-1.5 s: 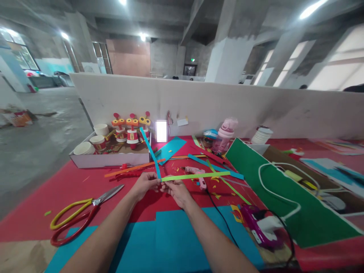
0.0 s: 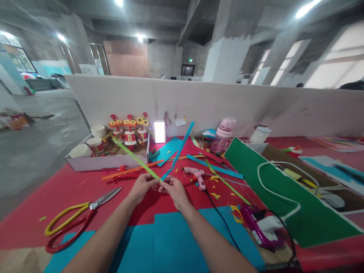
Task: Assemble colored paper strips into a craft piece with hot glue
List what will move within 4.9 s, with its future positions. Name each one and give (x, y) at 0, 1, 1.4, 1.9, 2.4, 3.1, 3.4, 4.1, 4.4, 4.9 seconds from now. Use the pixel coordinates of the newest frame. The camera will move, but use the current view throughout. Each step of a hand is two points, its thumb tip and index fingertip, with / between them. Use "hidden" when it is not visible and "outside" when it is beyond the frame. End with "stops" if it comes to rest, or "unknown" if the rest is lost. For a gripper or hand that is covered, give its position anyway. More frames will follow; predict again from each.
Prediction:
right hand: (160, 180)/(163, 182) (162, 179)/(163, 182) (174, 170)/(172, 176) (206, 160)/(202, 160) (169, 176)/(167, 175) (162, 179)/(162, 181) (162, 179)/(162, 180) stops

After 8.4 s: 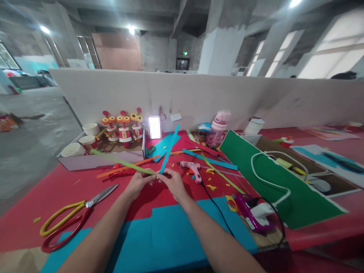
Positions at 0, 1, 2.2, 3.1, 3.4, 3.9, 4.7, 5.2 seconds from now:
joined blue and green paper strips: (159, 174) (157, 177) (156, 176) (156, 177) (156, 177) (160, 173) (165, 170) (164, 170)
left hand: (157, 176)/(156, 178) (156, 175)/(155, 178) (157, 177)/(155, 179) (157, 177)/(156, 179) (157, 177)/(156, 180) (160, 174)/(160, 178) (164, 170)/(163, 172) (161, 169)/(161, 170)
right hand: (159, 175)/(157, 174) (156, 177)/(158, 178) (159, 174)/(159, 175) (157, 175)/(157, 175) (158, 175)/(157, 175) (162, 171)/(162, 172) (165, 169)/(166, 171) (165, 171)/(168, 170)

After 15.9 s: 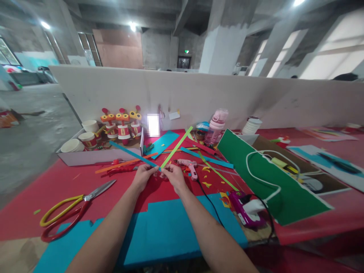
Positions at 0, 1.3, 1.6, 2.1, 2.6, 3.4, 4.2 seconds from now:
joined blue and green paper strips: (160, 168) (168, 162) (162, 166) (160, 167) (159, 167) (159, 169) (162, 164)
left hand: (159, 167)/(157, 172) (136, 157)/(135, 158) (161, 169)/(161, 169) (160, 168)/(159, 171) (159, 168)/(158, 170) (160, 169)/(158, 171) (162, 168)/(162, 168)
right hand: (161, 168)/(163, 169) (169, 163)/(171, 163) (163, 166)/(163, 166) (161, 168)/(161, 169) (162, 168)/(163, 167) (161, 168)/(160, 168) (165, 164)/(163, 165)

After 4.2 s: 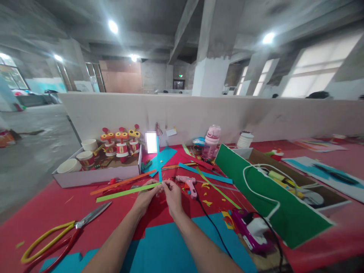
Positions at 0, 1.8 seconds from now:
joined blue and green paper strips: (160, 182) (165, 172)
left hand: (160, 186)/(160, 186) (162, 200)/(166, 207)

